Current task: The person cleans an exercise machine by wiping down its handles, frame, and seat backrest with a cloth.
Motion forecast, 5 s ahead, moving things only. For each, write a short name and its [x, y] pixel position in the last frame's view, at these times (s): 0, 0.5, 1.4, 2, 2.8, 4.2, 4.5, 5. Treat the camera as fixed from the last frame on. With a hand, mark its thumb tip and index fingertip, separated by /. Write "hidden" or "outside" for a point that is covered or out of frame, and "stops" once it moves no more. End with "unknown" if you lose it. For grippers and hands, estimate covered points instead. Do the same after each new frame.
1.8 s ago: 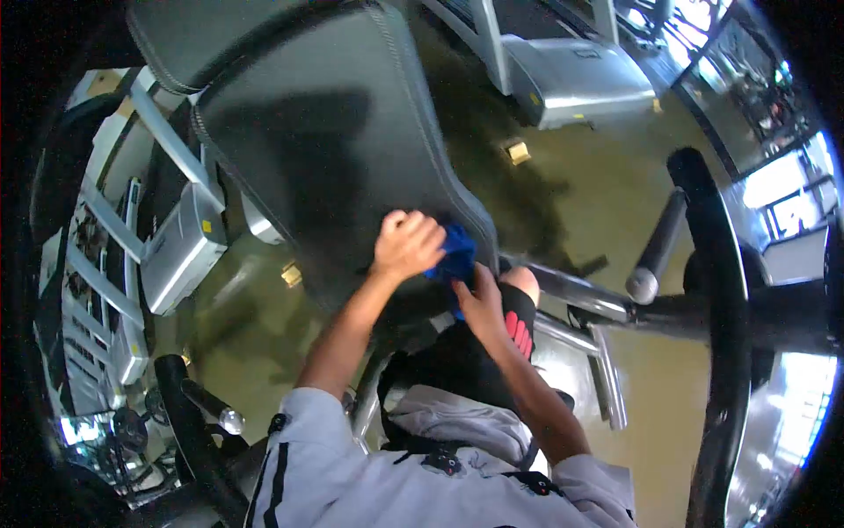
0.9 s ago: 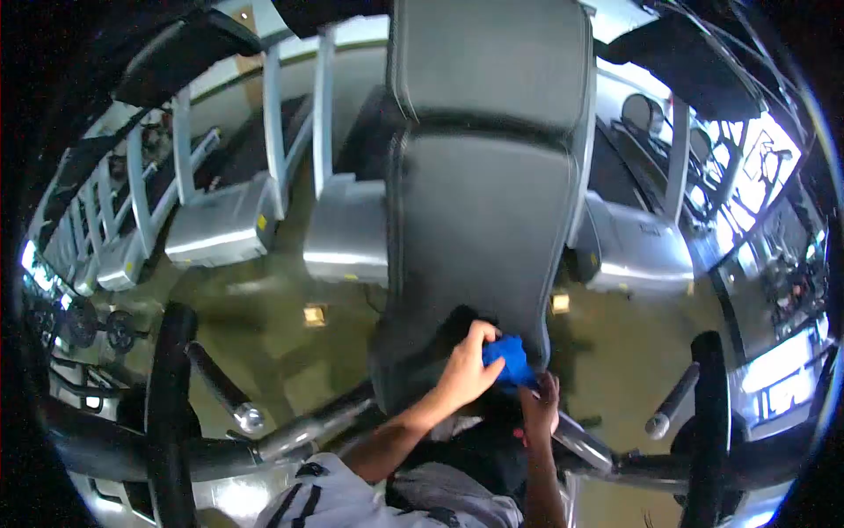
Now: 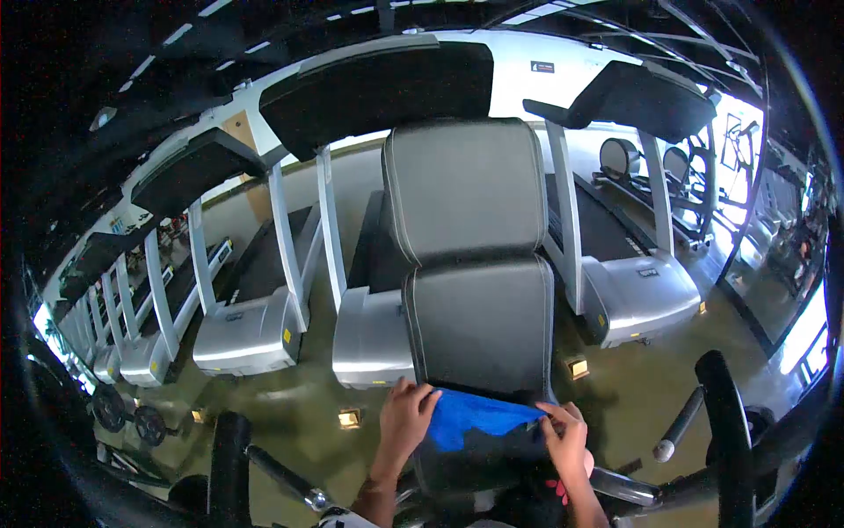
blue cleaning cloth: [477, 416] [457, 329] [453, 179] [458, 135] [470, 150] [447, 154] [457, 145] [461, 139]
left hand: [442, 397]/[435, 393] [390, 310]/[388, 301] [453, 172]/[421, 131] [446, 110]/[431, 117] [457, 135]/[439, 112] [423, 134]/[387, 136] [435, 114]/[421, 119] [450, 122]/[427, 110]
right hand: [546, 422]/[543, 406] [513, 325]/[513, 315] [469, 186]/[467, 145] [465, 107]/[489, 116] [485, 138]/[491, 112] [457, 134]/[465, 114] [454, 115]/[472, 127] [468, 120]/[478, 122]

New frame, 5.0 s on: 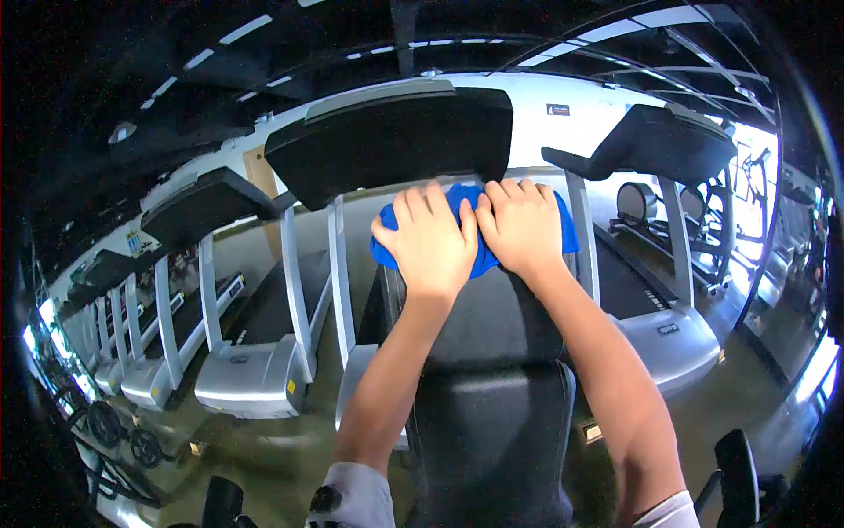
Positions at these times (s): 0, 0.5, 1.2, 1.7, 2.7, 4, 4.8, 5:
blue cleaning cloth: [475, 224] [482, 234] [482, 289] [480, 334] [496, 463] [482, 415] [491, 489] [492, 459]
left hand: [461, 204]/[433, 186] [477, 241]/[431, 201] [503, 321]/[464, 279] [517, 370]/[482, 338] [505, 480]/[479, 464] [461, 425]/[428, 395] [488, 504]/[462, 486] [496, 474]/[470, 450]
right hand: [484, 200]/[495, 201] [500, 235]/[504, 192] [524, 304]/[532, 255] [530, 344]/[534, 296] [519, 465]/[534, 439] [496, 426]/[498, 397] [507, 494]/[520, 471] [515, 464]/[527, 436]

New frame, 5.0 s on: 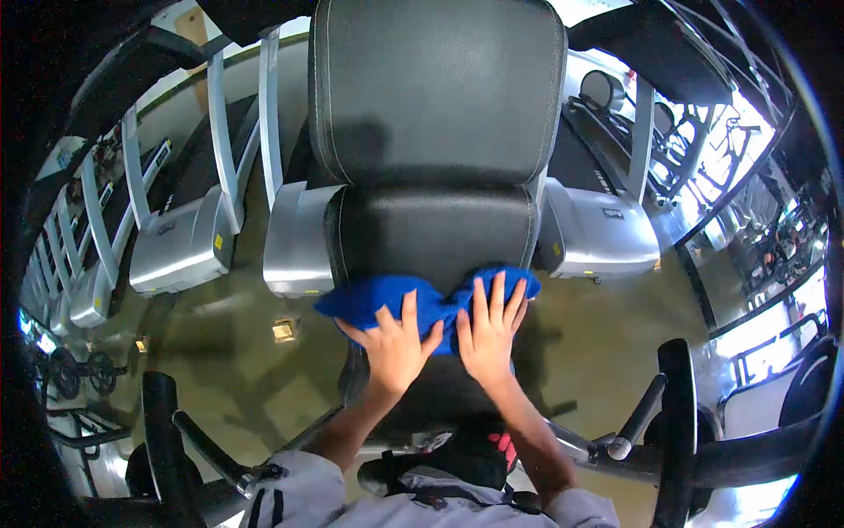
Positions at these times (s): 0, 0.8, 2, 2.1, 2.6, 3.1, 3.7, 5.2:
blue cleaning cloth: [433, 305] [444, 225] [420, 340] [418, 323] [386, 220] [395, 235] [423, 220] [414, 357]
left hand: [437, 324]/[408, 292] [498, 264]/[504, 223] [410, 343]/[369, 321] [397, 322]/[349, 301] [332, 213]/[334, 202] [376, 233]/[324, 199] [387, 210]/[337, 182] [385, 348]/[354, 325]
right hand: [460, 314]/[474, 281] [516, 248]/[540, 226] [433, 367]/[463, 338] [427, 345]/[453, 309] [389, 249]/[372, 200] [410, 279]/[411, 239] [499, 212]/[536, 181] [474, 347]/[514, 322]

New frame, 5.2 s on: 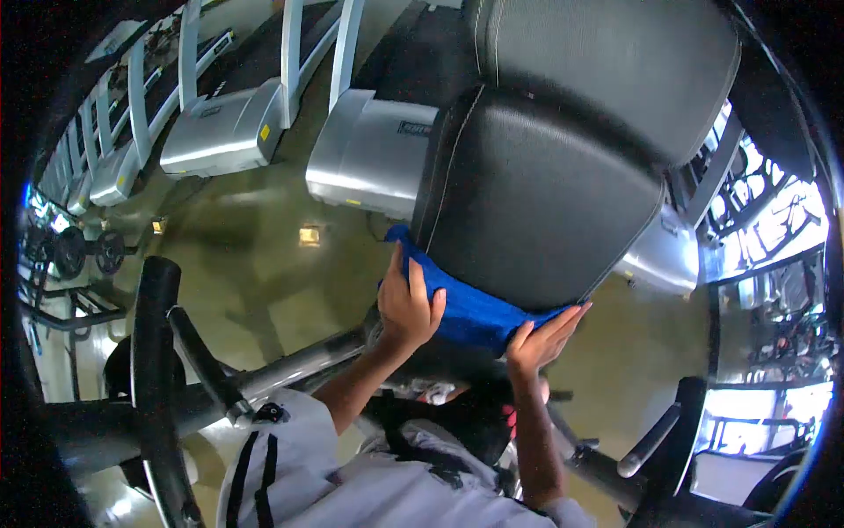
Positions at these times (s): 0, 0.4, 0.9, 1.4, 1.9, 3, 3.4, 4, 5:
blue cleaning cloth: [470, 309] [449, 340] [422, 358] [405, 359] [427, 360] [497, 379] [497, 377] [456, 388] [478, 336]
left hand: [440, 289]/[415, 255] [421, 321]/[404, 292] [385, 329]/[360, 304] [360, 330]/[341, 310] [391, 327]/[368, 300] outside outside [460, 394]/[459, 362] [456, 342]/[451, 338]
right hand: [532, 317]/[581, 304] [497, 353]/[537, 342] [474, 390]/[497, 368] [458, 381]/[463, 376] [487, 380]/[487, 380] [490, 386]/[497, 374] [487, 387]/[492, 374] [438, 433]/[444, 424] [486, 375]/[514, 352]

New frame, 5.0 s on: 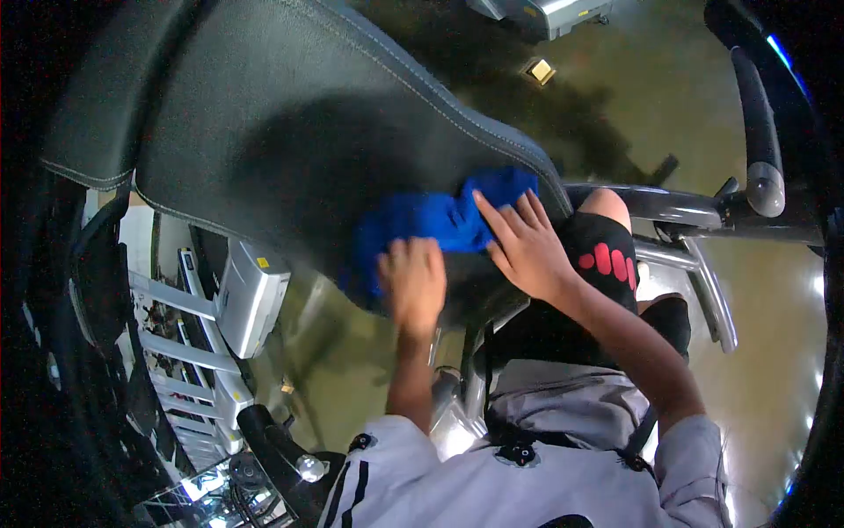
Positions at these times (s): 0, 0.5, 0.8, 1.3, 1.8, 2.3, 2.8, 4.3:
blue cleaning cloth: [435, 222] [464, 273] [470, 260] [483, 221] [379, 124] [480, 191] [480, 251] [456, 229]
left hand: [432, 247]/[425, 249] [467, 298]/[464, 296] [472, 289]/[470, 289] [489, 240]/[481, 240] [370, 165]/[340, 169] [505, 215]/[495, 207] [464, 278]/[460, 279] [478, 236]/[466, 244]
right hand: [491, 244]/[478, 195] [517, 289]/[489, 257] [515, 281]/[488, 243] [523, 258]/[538, 211] [417, 155]/[447, 76] [525, 181]/[552, 134] [497, 272]/[528, 214] [496, 274]/[510, 236]

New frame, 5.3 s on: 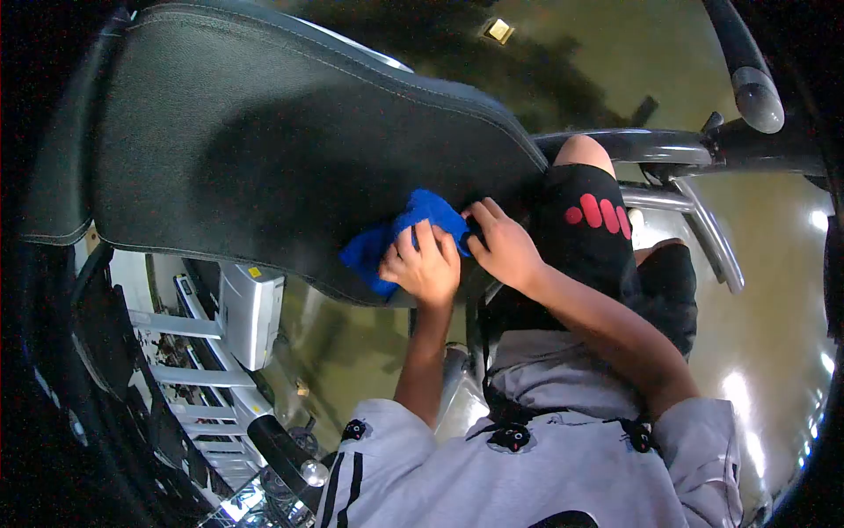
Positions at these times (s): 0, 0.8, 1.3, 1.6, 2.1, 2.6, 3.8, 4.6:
blue cleaning cloth: [409, 234] [420, 233] [428, 232] [445, 228] [293, 178] [415, 276] [455, 259] [411, 284]
left hand: [434, 228]/[420, 222] [456, 234]/[425, 219] [464, 237]/[431, 216] [432, 248]/[400, 235] [266, 228]/[223, 232] [412, 293]/[393, 291] [404, 266]/[415, 261] [398, 298]/[393, 292]
right hand: [471, 238]/[471, 216] [474, 233]/[474, 215] [477, 232]/[478, 220] [487, 223]/[477, 191] [350, 191]/[296, 160] [454, 272]/[428, 276] [464, 241]/[455, 244] [471, 257]/[467, 253]

